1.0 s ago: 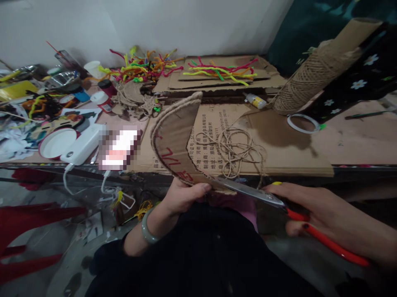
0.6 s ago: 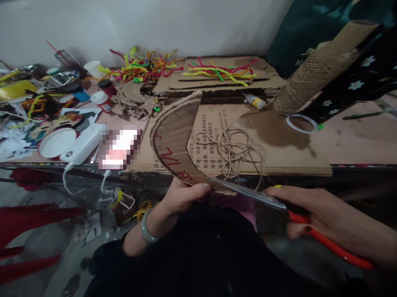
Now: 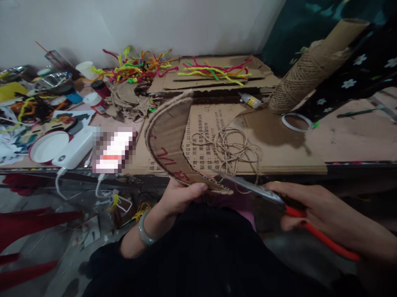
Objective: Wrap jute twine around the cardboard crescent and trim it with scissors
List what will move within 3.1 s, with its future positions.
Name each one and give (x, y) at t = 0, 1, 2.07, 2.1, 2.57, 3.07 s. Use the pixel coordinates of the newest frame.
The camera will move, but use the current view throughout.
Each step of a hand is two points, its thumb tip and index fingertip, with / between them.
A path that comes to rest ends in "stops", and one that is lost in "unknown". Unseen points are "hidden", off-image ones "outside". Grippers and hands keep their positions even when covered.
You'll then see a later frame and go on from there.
cardboard crescent with red lettering: (166, 144) (191, 147) (205, 145) stops
scissors with red and yellow handles: (287, 207) (287, 145) stops
left hand: (207, 185)/(208, 181) (215, 179)/(219, 173) (199, 163)/(200, 168) (199, 163)/(200, 168) (197, 162)/(199, 168) (189, 159)/(195, 167)
right hand: (281, 216)/(263, 203) (247, 178)/(238, 170) (243, 172)/(242, 174) (243, 172)/(241, 172) (242, 168)/(242, 172) (239, 164)/(238, 160)

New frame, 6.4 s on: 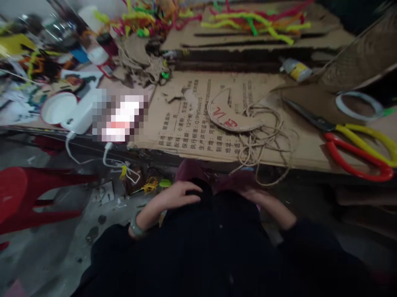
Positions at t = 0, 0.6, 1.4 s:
cardboard crescent with red lettering: (226, 116) (224, 118) (221, 96)
loose length of jute twine: (264, 142) (249, 136) (243, 147)
left hand: (200, 198)/(203, 193) (215, 101)/(214, 114) (221, 104)/(214, 114)
right hand: (229, 194)/(227, 192) (242, 138)/(236, 128) (237, 130)/(235, 114)

